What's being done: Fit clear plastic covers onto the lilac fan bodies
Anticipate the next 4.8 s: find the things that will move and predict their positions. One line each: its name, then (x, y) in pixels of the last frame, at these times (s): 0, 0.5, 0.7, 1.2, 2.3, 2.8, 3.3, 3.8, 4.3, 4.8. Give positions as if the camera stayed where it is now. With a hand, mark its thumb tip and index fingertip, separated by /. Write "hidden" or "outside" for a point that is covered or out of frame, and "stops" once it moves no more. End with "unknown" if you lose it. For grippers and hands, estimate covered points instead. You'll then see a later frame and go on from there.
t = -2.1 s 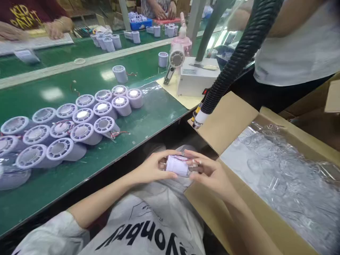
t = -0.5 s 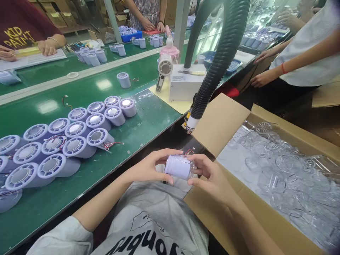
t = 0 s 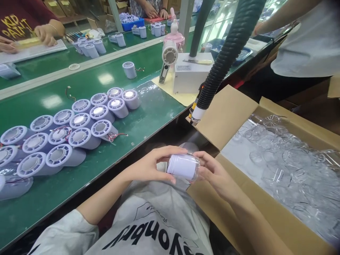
lilac fan body: (182, 166) (181, 168) (181, 168) (181, 166) hidden (111, 76) stops
clear plastic cover: (189, 169) (188, 169) (187, 169) (184, 167) hidden hidden (114, 77) stops
lilac fan body: (131, 98) (131, 98) (131, 98) (131, 98) (131, 98) (131, 98) (157, 108) (170, 167) (177, 165) (177, 169)
clear plastic cover: hidden hidden hidden hidden hidden hidden (235, 162) (187, 166) (185, 167) (187, 171)
left hand: (175, 186)/(187, 152) (175, 187)/(187, 154) (175, 187)/(187, 155) (178, 179)/(185, 152) unknown
right hand: (196, 166)/(191, 159) (196, 153)/(184, 171) (193, 151)/(184, 179) (187, 185)/(189, 158) (255, 151)/(261, 155) unknown

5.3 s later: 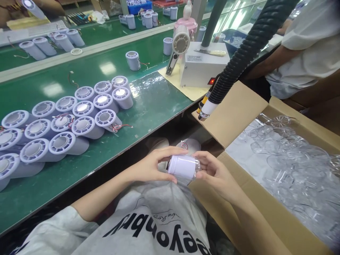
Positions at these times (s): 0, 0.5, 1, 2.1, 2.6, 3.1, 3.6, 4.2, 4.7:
lilac fan body: (182, 167) (181, 167) (183, 169) (182, 169) (145, 120) (72, 23) stops
clear plastic cover: (190, 170) (189, 170) (190, 171) (186, 171) (149, 122) (80, 31) stops
lilac fan body: (120, 83) (120, 83) (120, 83) (120, 83) (120, 83) (124, 89) (131, 98) (139, 140) (110, 115)
clear plastic cover: hidden hidden hidden hidden hidden hidden hidden (166, 140) (143, 124)
right hand: (193, 173)/(190, 158) (196, 161)/(190, 162) (194, 151)/(186, 178) (188, 186)/(179, 161) (255, 143)/(263, 145) unknown

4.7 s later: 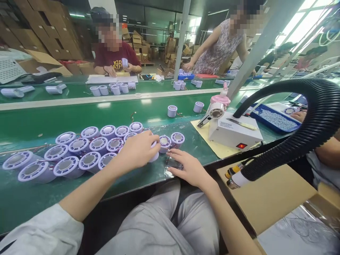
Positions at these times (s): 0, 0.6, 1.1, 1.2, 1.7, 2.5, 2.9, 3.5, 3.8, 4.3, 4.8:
clear plastic cover: (173, 166) (177, 159) (177, 160) (181, 158) (183, 158) (181, 158) (184, 157) (183, 159) (185, 157) (187, 154) (192, 152)
left hand: (160, 144)/(158, 148) (176, 142)/(175, 141) (180, 144)/(179, 146) (180, 145)/(180, 146) (180, 144)/(182, 143) (182, 143)/(181, 145) (179, 138)/(182, 140) (181, 144)/(183, 146) (182, 140)/(182, 142) (185, 138)/(185, 138) (184, 137)/(185, 138)
right hand: (169, 168)/(166, 154) (171, 157)/(169, 148) (173, 157)/(172, 152) (177, 154)/(175, 152) (185, 152)/(180, 152) (179, 153)/(182, 157) (182, 152)/(181, 154) (179, 155)/(181, 157) (183, 153)/(183, 155) (186, 149)/(183, 146) (200, 143)/(189, 143)

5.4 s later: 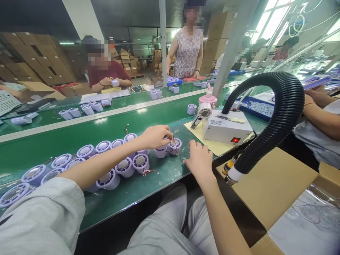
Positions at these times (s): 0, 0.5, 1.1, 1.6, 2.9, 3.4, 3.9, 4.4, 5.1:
lilac fan body: hidden hidden (158, 146) (173, 210) (198, 231) (199, 231) (224, 192) (218, 213) (219, 243)
clear plastic cover: (185, 155) (181, 154) (184, 154) (206, 223) (209, 238) (215, 241) (238, 203) (235, 225) (230, 250)
left hand: (169, 139)/(171, 143) (171, 143)/(173, 146) (165, 137)/(165, 139) (174, 188)/(180, 201) outside/(207, 217) outside/(207, 213) (228, 200)/(224, 181) (218, 236)/(226, 200) outside/(229, 224)
right hand: (186, 161)/(188, 148) (176, 144)/(176, 146) (179, 152)/(182, 143) (220, 221)/(207, 207) (215, 227)/(219, 245) outside/(209, 225) (232, 209)/(235, 195) (225, 233)/(225, 205) outside/(227, 229)

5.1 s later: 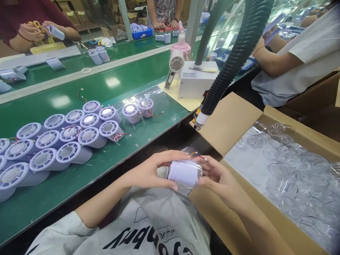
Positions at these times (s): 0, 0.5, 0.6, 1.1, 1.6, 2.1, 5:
lilac fan body: (183, 173) (183, 174) (182, 174) (181, 176) (179, 172) (180, 178) (118, 82)
clear plastic cover: (191, 174) (190, 176) (190, 176) (189, 177) (184, 174) (184, 179) (119, 84)
left hand: (178, 193)/(191, 158) (176, 194)/(190, 159) (176, 195)/(189, 160) (174, 194)/(187, 163) (177, 187)/(182, 158) (174, 195)/(183, 160) unknown
right hand: (195, 177)/(192, 162) (197, 162)/(187, 171) (197, 160)/(186, 173) (194, 157)/(183, 184) (191, 182)/(186, 171) (184, 192)/(180, 168) unknown

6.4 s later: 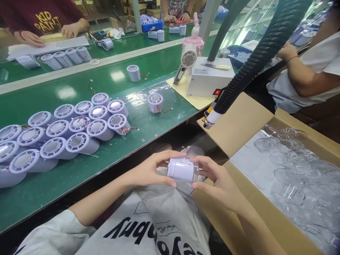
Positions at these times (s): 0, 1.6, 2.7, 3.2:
left hand: (178, 190)/(186, 155) (179, 181)/(185, 157) unknown
right hand: (190, 182)/(189, 161) (187, 189)/(192, 162) (253, 151)/(253, 147) (257, 144)/(254, 139)

